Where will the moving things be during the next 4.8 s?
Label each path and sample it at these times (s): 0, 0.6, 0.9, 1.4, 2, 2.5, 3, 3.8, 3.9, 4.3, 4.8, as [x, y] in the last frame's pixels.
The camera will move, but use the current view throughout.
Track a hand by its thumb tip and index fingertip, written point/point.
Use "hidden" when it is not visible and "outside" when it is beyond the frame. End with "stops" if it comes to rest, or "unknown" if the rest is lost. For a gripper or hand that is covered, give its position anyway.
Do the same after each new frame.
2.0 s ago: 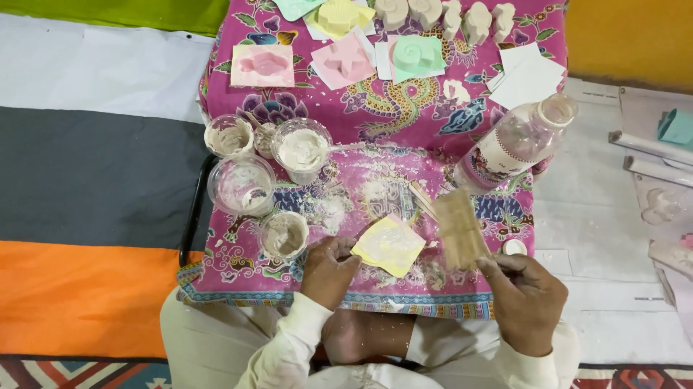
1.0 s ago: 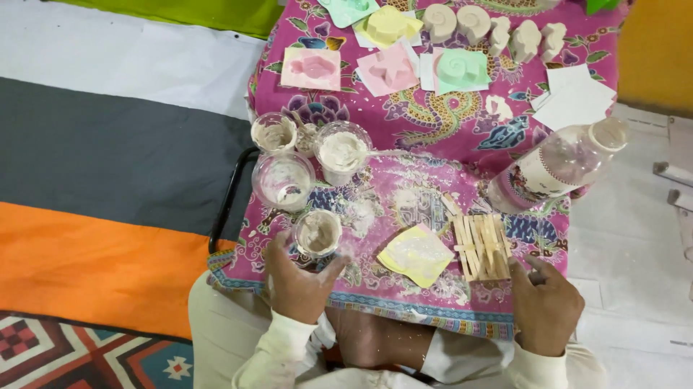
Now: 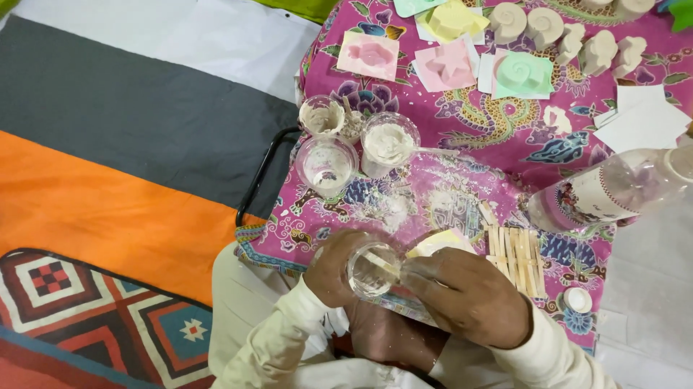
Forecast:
clear plastic mixing cup: [374, 269] [379, 277] [365, 275] [372, 278] [369, 268] [333, 253] [348, 267] [355, 268] [356, 268] [348, 239] [345, 232]
plaster-coated wooden stirring stick: [388, 265] [380, 273] [378, 269] [381, 272] [384, 274] [378, 256] [378, 264] [377, 277] [377, 279] [371, 246] [414, 175]
left hand: [384, 280]/[372, 238] [379, 304]/[384, 251] [368, 285]/[371, 244] [374, 282]/[372, 246] [373, 263]/[356, 241] [351, 255]/[321, 226] [364, 271]/[350, 237] [358, 262]/[349, 244] [357, 257]/[347, 244] [365, 241]/[336, 214] [366, 258]/[322, 206]
right hand: [414, 296]/[402, 277] [401, 301]/[388, 289] [405, 301]/[385, 278] [399, 298]/[386, 267] [387, 289]/[375, 288] [418, 272]/[408, 269] [362, 302]/[351, 278] [378, 285]/[368, 278] [374, 287]/[364, 282] [409, 260]/[396, 253] [460, 195]/[452, 186]

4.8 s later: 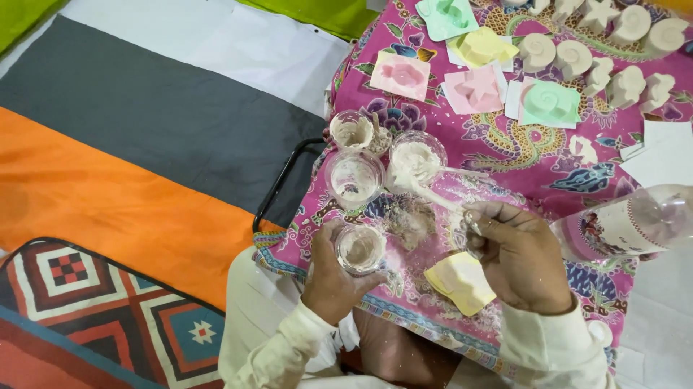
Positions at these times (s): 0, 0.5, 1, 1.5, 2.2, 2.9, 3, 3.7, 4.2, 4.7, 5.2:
clear plastic mixing cup: [361, 250] [366, 253] [366, 253] [366, 253] [366, 253] [366, 253] [366, 253] [366, 253] [366, 253] [366, 253] [375, 258]
plastic cup with plaster scraps: [351, 131] [351, 131] [341, 117] [307, 108] [299, 117] [317, 122] [314, 121] [332, 121] [342, 123] stops
plaster-coated wooden stirring stick: [435, 199] [382, 116] [361, 110] [319, 111] [342, 116] [348, 121] [349, 120] [406, 95] [404, 131] [434, 182] [397, 249]
left hand: [381, 278]/[340, 223] [316, 166]/[294, 116] [358, 145]/[350, 102] [338, 128]/[322, 97] [325, 137]/[312, 103] [343, 143]/[328, 105] [342, 141]/[325, 105] [356, 147]/[341, 109] [355, 155]/[348, 109] [289, 174]/[280, 131] [383, 271]/[362, 225]
right hand: [481, 222]/[473, 212] [420, 111]/[410, 105] [383, 98]/[373, 98] [336, 116]/[350, 120] [389, 119]/[383, 122] [379, 116]/[375, 112] [382, 115]/[378, 110] [453, 97]/[444, 96] [454, 131]/[445, 123] [489, 184]/[480, 176] [442, 264]/[430, 248]

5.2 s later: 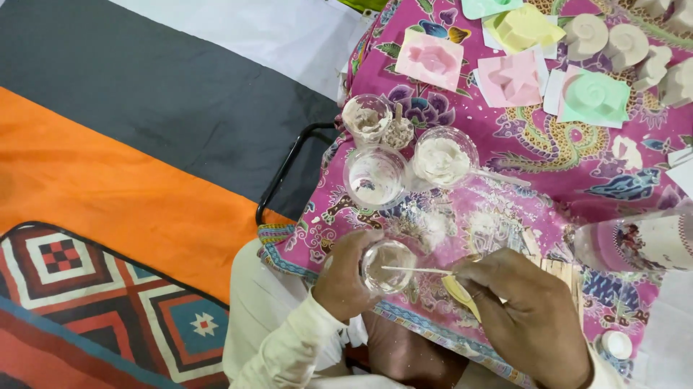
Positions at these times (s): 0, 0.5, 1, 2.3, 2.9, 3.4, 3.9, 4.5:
clear plastic mixing cup: [388, 267] [385, 284] [389, 287] [391, 282] [384, 289] [388, 296] [389, 297] [376, 266]
plaster-coated wooden stirring stick: [419, 269] [397, 311] hidden hidden hidden hidden [394, 306] [408, 276]
left hand: [397, 284]/[378, 234] [396, 286]/[387, 257] [396, 286]/[390, 257] [388, 288]/[389, 251] [386, 299]/[387, 257] [387, 293]/[385, 264] [381, 279]/[376, 272] [388, 273]/[368, 236]
right hand: [470, 290]/[457, 273] [420, 341]/[418, 326] [417, 318]/[403, 295] [408, 302]/[408, 293] [410, 308]/[394, 284] [402, 326]/[402, 310] [391, 321]/[384, 320] [443, 301]/[435, 291]

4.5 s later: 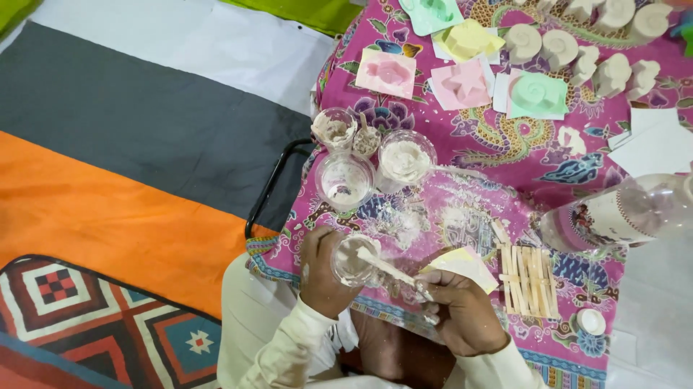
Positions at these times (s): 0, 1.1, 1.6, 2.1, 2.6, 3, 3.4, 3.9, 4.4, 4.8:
clear plastic mixing cup: [356, 260] [378, 258] stops
plastic cup with plaster scraps: [335, 129] [333, 127] [288, 105] [255, 145] [257, 163] [264, 163] [254, 126] [309, 126] [336, 135] [336, 141]
plaster-coated wooden stirring stick: [392, 270] [433, 121] [382, 122] [296, 138] [294, 166] [337, 153] [388, 158] [392, 245] stops
left hand: [370, 267]/[346, 233] [328, 157]/[323, 111] [309, 127]/[293, 93] [289, 162]/[270, 113] [291, 197]/[285, 148] [294, 202]/[287, 146] [289, 153]/[261, 106] [329, 151]/[300, 111] [344, 161]/[333, 115] [343, 167]/[332, 117]
right hand: [427, 291]/[418, 282] [482, 146]/[473, 132] [418, 134]/[415, 128] [355, 135]/[333, 129] [347, 180]/[336, 176] [401, 155]/[382, 150] [441, 163]/[430, 154] [425, 243]/[412, 230] [419, 254]/[415, 218] [488, 270]/[484, 241]

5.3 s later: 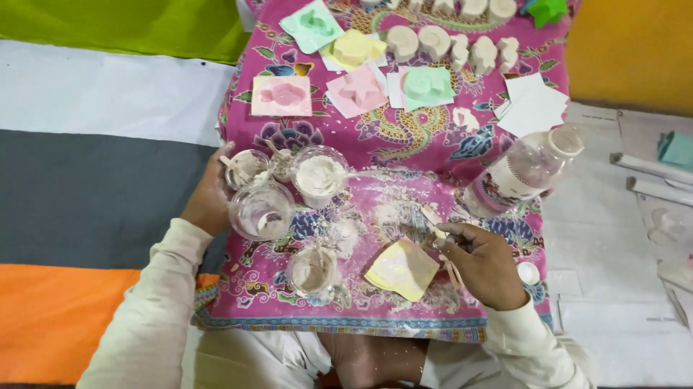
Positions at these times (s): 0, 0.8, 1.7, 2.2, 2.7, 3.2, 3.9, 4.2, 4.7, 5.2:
popsicle-stick fan: [453, 270] [453, 270] [453, 270] [453, 270] [453, 270] [453, 270] [453, 270] [484, 244] [510, 248] [481, 279]
yellow silicone mold filled with plaster: [403, 269] [403, 269] [408, 265] [410, 270] [423, 263] [419, 275] [406, 261] stops
left hand: [257, 199]/[237, 145] [336, 333]/[340, 322] [381, 281]/[371, 265] [380, 267]/[383, 266] [369, 263]/[392, 254] [382, 269]/[407, 265] [377, 268]/[387, 239] [377, 270]/[387, 243] [385, 276]/[392, 239] [382, 276]/[387, 242]
right hand: [441, 246]/[438, 232] [457, 274]/[449, 272] [453, 279]/[439, 273] [448, 278]/[440, 277] [470, 273]/[466, 267] [465, 272]/[463, 271] [484, 284]/[501, 273] [446, 275]/[470, 260] [517, 274]/[517, 261] [525, 298]/[527, 285]

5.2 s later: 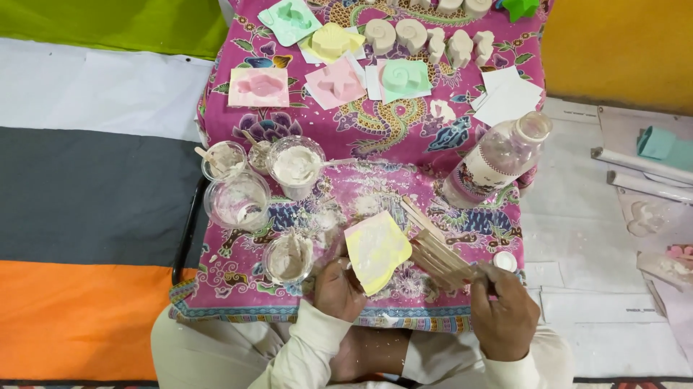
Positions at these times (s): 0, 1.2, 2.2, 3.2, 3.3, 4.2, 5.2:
popsicle-stick fan: [442, 260] [429, 297] [485, 229] [433, 297] [483, 239] [432, 309] [445, 263]
left hand: [351, 262]/[357, 230] [354, 265]/[360, 235] [355, 264]/[359, 236] [357, 260]/[363, 240] [357, 260]/[363, 242] [360, 271]/[364, 233] [360, 260]/[365, 242]
right hand: [483, 278]/[485, 265] [484, 308]/[487, 300] [496, 279]/[511, 276] [490, 295]/[494, 287] [496, 286]/[508, 280] [490, 310]/[495, 300] [494, 302]/[499, 295]

